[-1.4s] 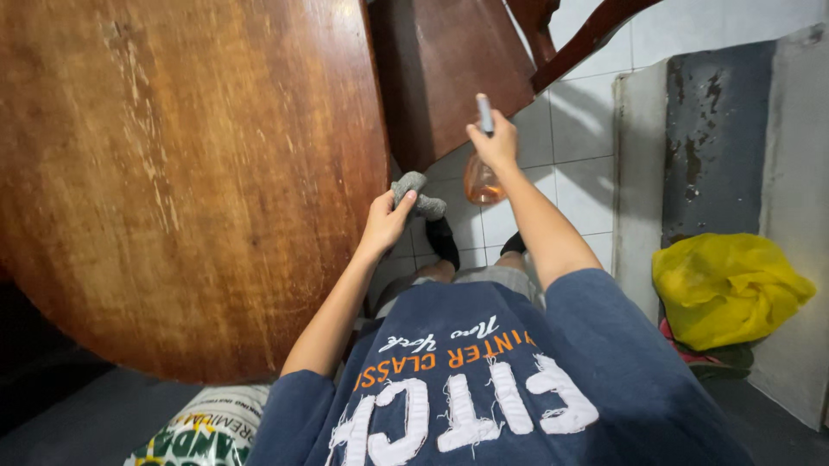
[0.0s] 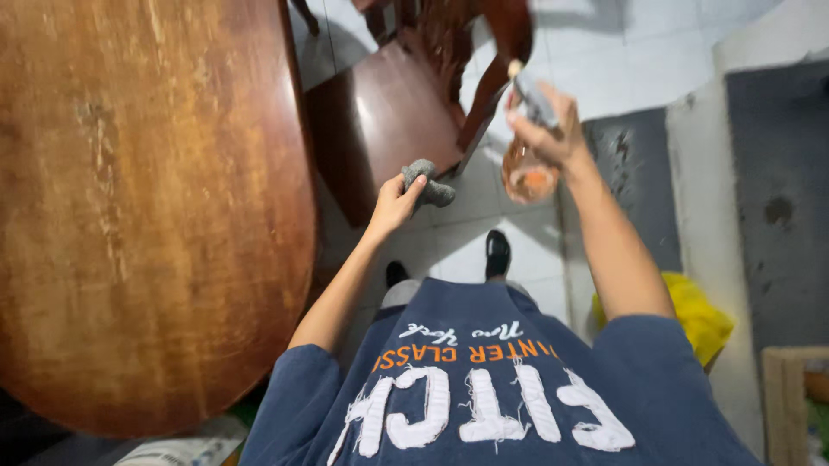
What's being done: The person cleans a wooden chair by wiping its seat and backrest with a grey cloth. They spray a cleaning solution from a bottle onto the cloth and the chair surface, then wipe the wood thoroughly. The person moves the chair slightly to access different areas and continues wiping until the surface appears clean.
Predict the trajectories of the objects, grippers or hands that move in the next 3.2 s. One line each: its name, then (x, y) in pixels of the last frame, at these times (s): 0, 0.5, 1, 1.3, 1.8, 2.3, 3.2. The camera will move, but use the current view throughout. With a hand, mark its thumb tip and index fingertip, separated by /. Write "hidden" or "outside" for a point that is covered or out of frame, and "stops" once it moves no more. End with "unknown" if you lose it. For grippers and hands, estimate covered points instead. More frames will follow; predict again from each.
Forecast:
spray bottle with orange liquid: (528, 145) (602, 48) outside (604, 14) outside (602, 52) (284, 221)
grey cloth: (426, 183) (481, 146) (451, 113) (460, 77) (484, 23) (505, 47) (347, 247)
dark wooden chair: (408, 110) (408, 110) (408, 110) (408, 110) (426, 78) (445, 65) (394, 102)
left hand: (422, 180)/(424, 184) (469, 133)/(469, 139) (442, 105)/(440, 110) (500, 83)/(473, 96) (532, 21)/(505, 31) (488, 63)/(484, 78) (340, 254)/(340, 258)
right hand: (511, 121)/(512, 102) (580, 11)/outside outside (575, 4)/outside outside (576, 50)/(564, 31) (262, 225)/(245, 197)

